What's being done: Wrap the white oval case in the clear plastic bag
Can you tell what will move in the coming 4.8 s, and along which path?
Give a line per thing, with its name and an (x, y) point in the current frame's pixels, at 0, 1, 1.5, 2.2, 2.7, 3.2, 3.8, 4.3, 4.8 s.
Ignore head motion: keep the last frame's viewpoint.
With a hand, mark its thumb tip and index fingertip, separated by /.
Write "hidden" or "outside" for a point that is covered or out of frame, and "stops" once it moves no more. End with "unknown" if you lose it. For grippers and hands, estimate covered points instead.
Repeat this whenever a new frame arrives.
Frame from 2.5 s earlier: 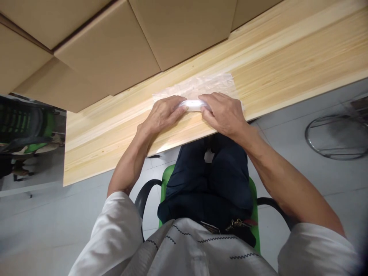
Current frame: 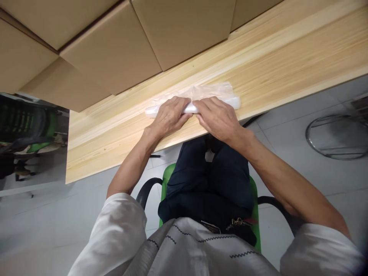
white oval case: (191, 108) (192, 100) (191, 100) (195, 99) (195, 99) (197, 99) (194, 100) stops
left hand: (193, 115)/(191, 105) (184, 92)/(181, 98) (177, 95)/(174, 95) (184, 96)/(183, 80) (197, 102)/(199, 85) (199, 104)/(199, 88) (195, 108)/(196, 94) (191, 107)/(192, 91) (189, 107)/(190, 97)
right hand: (199, 115)/(191, 107) (204, 90)/(207, 95) (209, 91)/(212, 92) (206, 91)/(210, 90) (207, 88)/(209, 88) (212, 87)/(213, 91) (199, 106)/(194, 98) (199, 101)/(199, 99) (199, 97)/(198, 99)

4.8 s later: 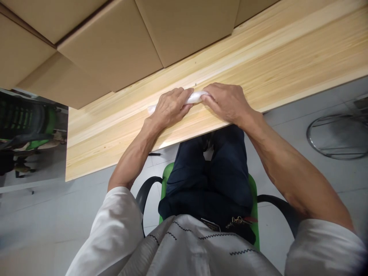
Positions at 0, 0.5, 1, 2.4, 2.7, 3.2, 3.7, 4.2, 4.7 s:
white oval case: (195, 97) (186, 98) (184, 100) (187, 96) (187, 94) (188, 91) (190, 93) (192, 94) (193, 97)
clear plastic bag: (195, 97) (188, 98) (186, 101) (187, 96) (187, 94) (188, 91) (190, 93) (192, 94) (193, 97)
left hand: (190, 105)/(192, 94) (185, 106)/(185, 101) (189, 104)/(185, 95) (188, 103)/(184, 92) (180, 101)/(182, 93) (184, 93)/(186, 90) (187, 97)/(188, 92) (191, 97)/(186, 95) (194, 98)/(187, 98)
right hand: (201, 95)/(200, 97) (195, 105)/(186, 95) (194, 109)/(184, 96) (192, 95)/(191, 89) (193, 93)/(194, 90) (193, 96)/(194, 84) (196, 96)/(193, 83) (195, 97)/(192, 84) (192, 97)/(192, 83)

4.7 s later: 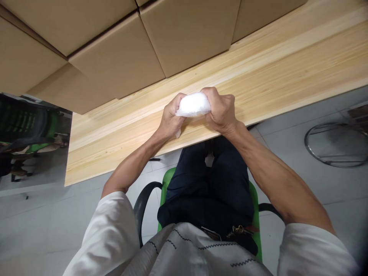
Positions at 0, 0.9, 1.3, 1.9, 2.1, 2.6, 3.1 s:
white oval case: (194, 105) (190, 103) (186, 105) (186, 106) (186, 107) (187, 109) (185, 112)
clear plastic bag: (194, 105) (190, 103) (186, 105) (187, 106) (187, 107) (187, 109) (185, 113)
left hand: (195, 107)/(188, 107) (187, 107)/(185, 100) (177, 104)/(178, 102) (177, 99)/(176, 99) (176, 98)/(176, 100) (175, 98)/(176, 98) (171, 93)/(170, 81)
right hand: (193, 105)/(193, 92) (198, 105)/(195, 95) (200, 110)/(198, 103) (205, 113)/(203, 108) (207, 115)/(205, 113) (212, 119)/(207, 116) (197, 129)/(206, 125)

